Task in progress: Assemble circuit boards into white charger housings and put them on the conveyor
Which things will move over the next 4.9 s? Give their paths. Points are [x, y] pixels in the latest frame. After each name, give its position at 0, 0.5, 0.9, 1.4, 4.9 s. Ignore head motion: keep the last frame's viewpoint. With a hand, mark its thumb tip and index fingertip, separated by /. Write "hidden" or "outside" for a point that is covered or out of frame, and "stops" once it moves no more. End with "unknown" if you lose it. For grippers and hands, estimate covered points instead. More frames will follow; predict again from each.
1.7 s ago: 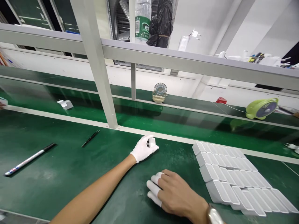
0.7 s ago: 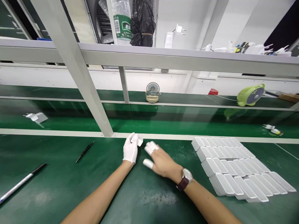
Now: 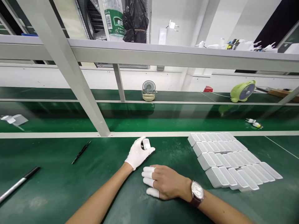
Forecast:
left hand: [152, 148]/[145, 137] [147, 145]/[143, 137] [154, 154]/[155, 144] [186, 159]/[184, 158] [167, 165]/[169, 167]
right hand: [148, 194]/[144, 182] [150, 194]/[145, 188] [152, 194]/[151, 193] [148, 205]/[144, 199] [151, 193]/[150, 194]

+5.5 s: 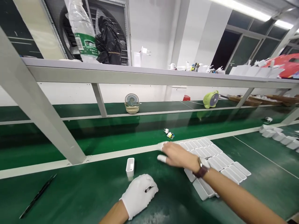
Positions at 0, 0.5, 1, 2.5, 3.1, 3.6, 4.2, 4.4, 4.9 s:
white charger housing: [130, 167] [130, 167] [130, 167] [142, 183] [142, 187] stops
circuit board with white plug cap: [169, 134] [160, 135] [151, 171] [156, 185] [153, 184] [153, 184] [154, 184] [153, 184] [149, 184]
left hand: [153, 187]/[156, 193] [154, 191]/[153, 199] [160, 200]/[149, 208] [146, 187]/[142, 171] [148, 190]/[146, 172] [150, 191]/[147, 172] [149, 187]/[148, 173] [150, 189]/[149, 173] [152, 192]/[150, 180]
right hand: [160, 158]/[163, 155] [160, 140]/[161, 137] [157, 179]/[154, 173] [163, 190]/[159, 175] [160, 195]/[155, 177] [160, 194]/[154, 176] [161, 194]/[154, 177] [159, 197]/[153, 178] [158, 203]/[156, 174]

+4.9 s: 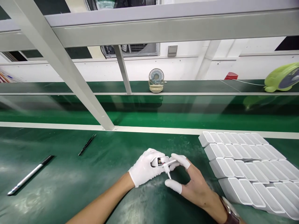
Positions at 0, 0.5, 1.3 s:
circuit board with white plug cap: [164, 164] [157, 156] [163, 157]
left hand: [166, 169]/[165, 158] [160, 165]/[162, 155] [162, 166]/[162, 154]
right hand: [171, 181]/[173, 155] [172, 172]/[166, 160] [172, 172]/[163, 164]

